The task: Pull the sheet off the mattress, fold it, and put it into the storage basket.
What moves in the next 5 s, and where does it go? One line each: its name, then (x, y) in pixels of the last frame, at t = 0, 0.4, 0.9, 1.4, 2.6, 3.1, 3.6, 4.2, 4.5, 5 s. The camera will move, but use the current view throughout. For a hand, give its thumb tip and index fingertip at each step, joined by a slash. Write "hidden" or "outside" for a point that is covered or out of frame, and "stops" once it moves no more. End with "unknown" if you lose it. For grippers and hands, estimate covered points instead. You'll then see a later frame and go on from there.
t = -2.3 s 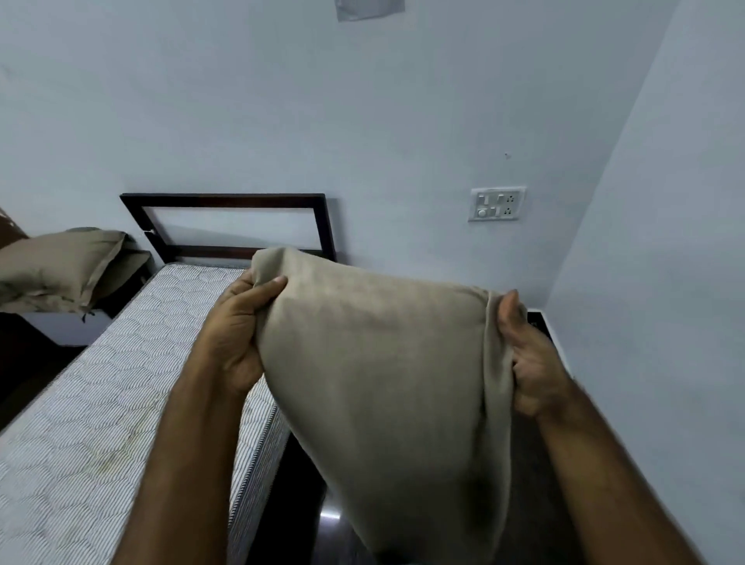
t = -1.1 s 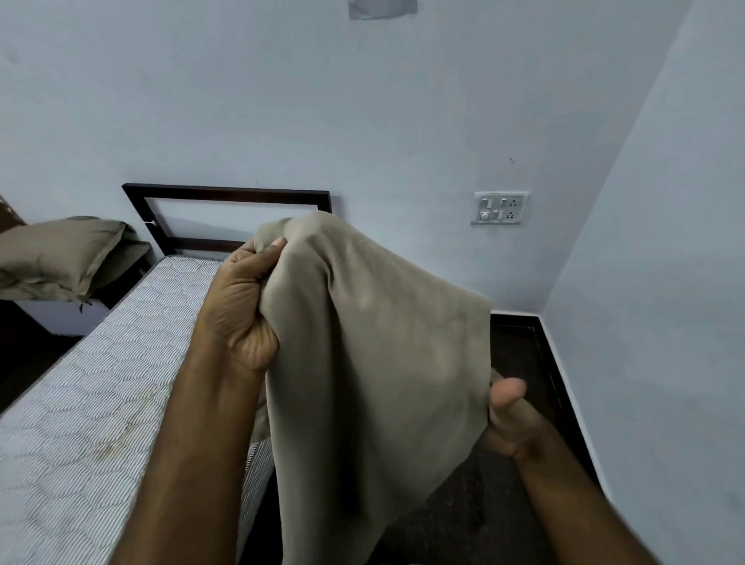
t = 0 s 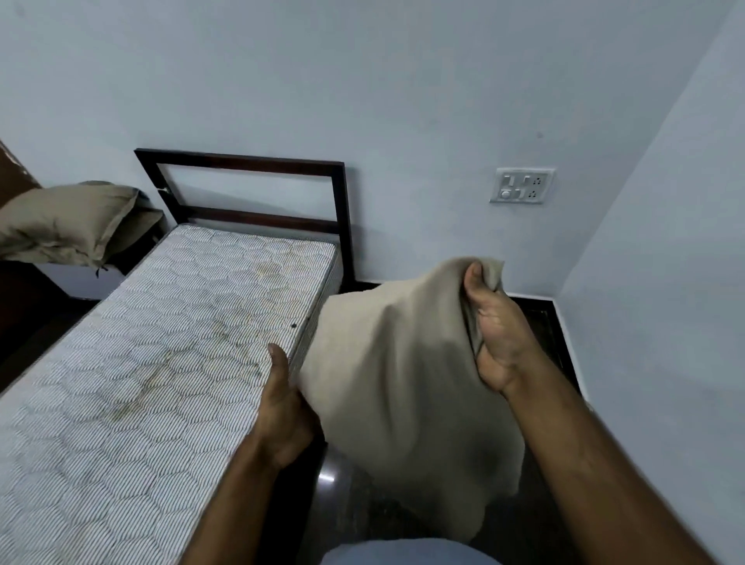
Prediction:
beige bed sheet: (413, 384) (435, 382) (385, 385) (413, 403) (329, 413) (187, 484) (157, 485) (224, 434) (226, 443) (203, 439)
left hand: (286, 337)/(351, 357) (344, 321)/(369, 321) (314, 272)/(329, 293) (293, 336)/(322, 347) (232, 391)/(249, 395) outside/(106, 413) outside/(54, 499) (93, 477)/(120, 453) (112, 498)/(125, 498) (95, 516)/(83, 513)
right hand: (468, 263)/(448, 264) (516, 262)/(482, 255) (485, 298)/(462, 298) (520, 280)/(437, 299) (360, 309)/(363, 273) (230, 328)/(213, 320) (140, 359)/(114, 369) (195, 350)/(150, 342) (170, 356)/(161, 353) (165, 344)/(162, 333)

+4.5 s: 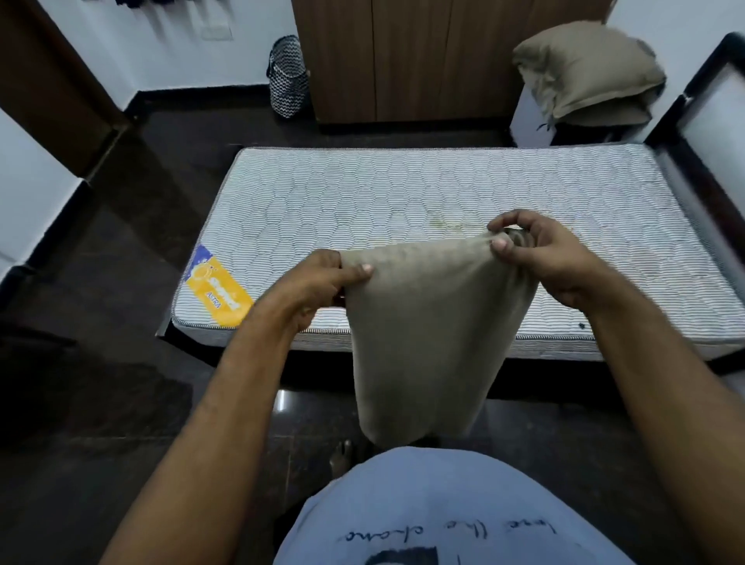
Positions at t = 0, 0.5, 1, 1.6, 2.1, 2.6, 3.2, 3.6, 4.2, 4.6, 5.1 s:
beige bed sheet: (431, 332) (428, 309) (433, 321) (385, 308) (362, 288) (386, 304) (372, 305) (358, 305) (323, 312) (331, 252) (310, 133)
left hand: (370, 269)/(374, 276) (358, 265)/(359, 256) (354, 248)/(369, 259) (321, 215)/(339, 219) (286, 202)/(311, 211) (299, 249)/(285, 227) (284, 252)/(275, 229) (286, 233)/(284, 237) (290, 200)/(282, 208) (224, 83)/(215, 87) outside
right hand: (489, 242)/(489, 232) (499, 229)/(509, 219) (515, 236)/(497, 213) (496, 217)/(482, 211) (441, 238)/(451, 185) (451, 205)/(449, 187) (430, 240)/(429, 211) (431, 233)/(448, 221) (422, 237)/(421, 237) (397, 110)/(384, 110) outside

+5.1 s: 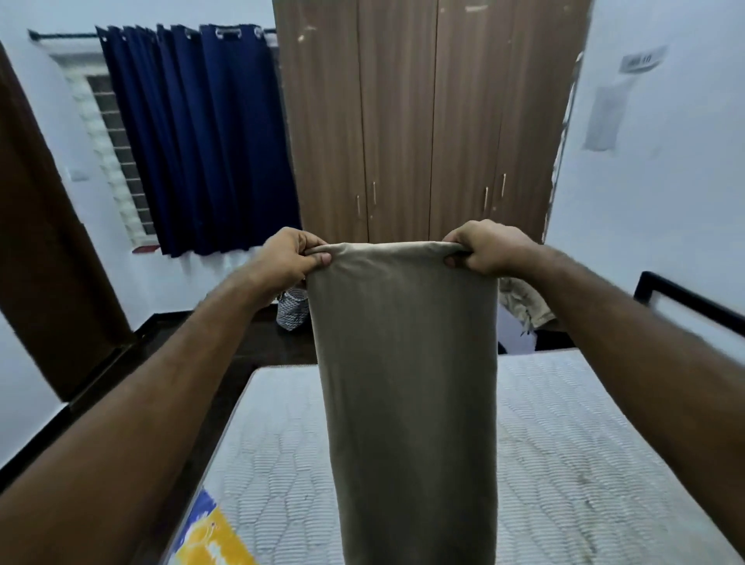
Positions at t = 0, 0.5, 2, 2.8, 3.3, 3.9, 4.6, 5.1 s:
beige bed sheet: (410, 408) (403, 316) (390, 492) (399, 500) (399, 516) (398, 518) (400, 503) (397, 545)
left hand: (330, 258)/(334, 261) (339, 211)/(342, 213) outside outside outside outside (356, 482)/(362, 480) (360, 548)/(368, 550)
right hand: (455, 262)/(444, 263) (435, 213)/(421, 215) outside outside outside outside (461, 496)/(451, 502) (473, 553)/(464, 556)

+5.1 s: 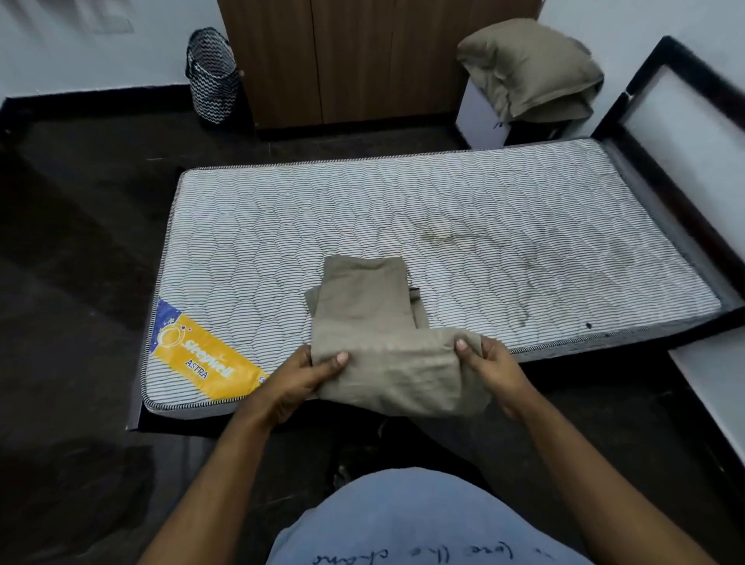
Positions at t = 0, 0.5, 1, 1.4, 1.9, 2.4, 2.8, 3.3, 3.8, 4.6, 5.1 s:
beige bed sheet: (384, 344) (429, 377) outside outside outside outside outside outside (515, 503) (424, 72) (402, 261)
left hand: (352, 356)/(354, 350) (353, 356)/(352, 355) (432, 551)/(420, 512) outside outside outside outside outside (392, 364)/(402, 353) outside (364, 305)/(375, 300)
right hand: (457, 342)/(446, 344) (500, 342)/(511, 316) (666, 473)/(646, 457) outside outside outside outside outside (622, 316)/(608, 324) outside (490, 301)/(469, 290)

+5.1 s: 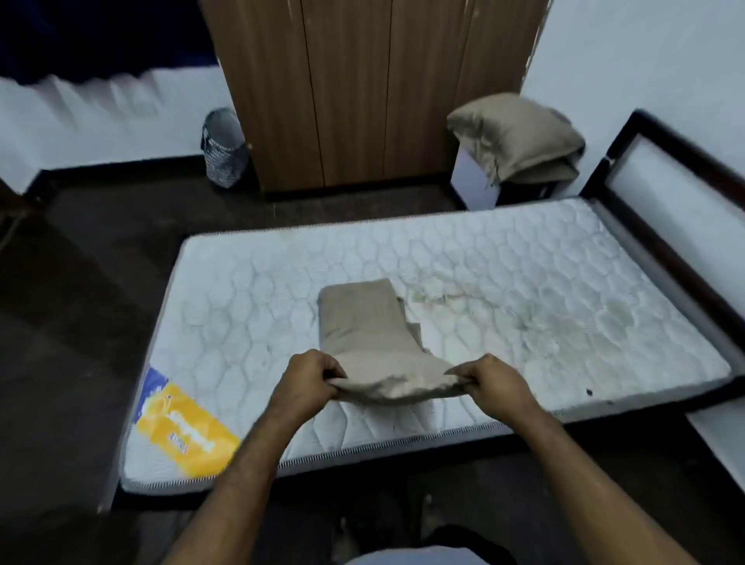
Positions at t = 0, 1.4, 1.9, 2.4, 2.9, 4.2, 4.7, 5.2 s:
beige bed sheet: (375, 344) (381, 371) (379, 349) (376, 361) (365, 333) outside outside outside
left hand: (333, 394)/(344, 389) (327, 375)/(328, 369) (319, 295)/(315, 294) (353, 354)/(343, 372) (332, 319)/(331, 327) outside outside outside
right hand: (468, 385)/(446, 371) (426, 356)/(425, 353) (404, 290)/(407, 288) (401, 355)/(423, 360) (393, 310)/(390, 325) outside outside outside

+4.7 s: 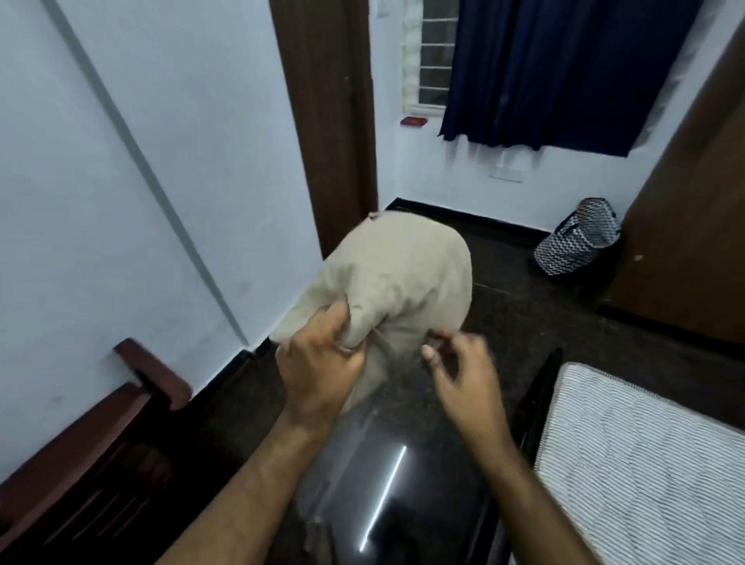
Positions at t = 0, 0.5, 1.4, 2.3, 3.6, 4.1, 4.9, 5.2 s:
beige bed sheet: (390, 291) (454, 143) (553, 115) (632, 110) (614, 165) (594, 185) stops
left hand: (359, 327)/(345, 331) (460, 204)/(455, 188) (546, 128)/(542, 138) (619, 135)/(613, 148) (576, 218)/(580, 218) (571, 211)/(568, 213) (574, 206)/(570, 210) (592, 189)/(584, 198)
right hand: (424, 345)/(431, 328) (461, 195)/(456, 208) (566, 122)/(580, 126) (631, 135)/(650, 140) (610, 187)/(623, 191) (590, 207)/(598, 214) (582, 221)/(582, 220) (591, 201)/(593, 206)

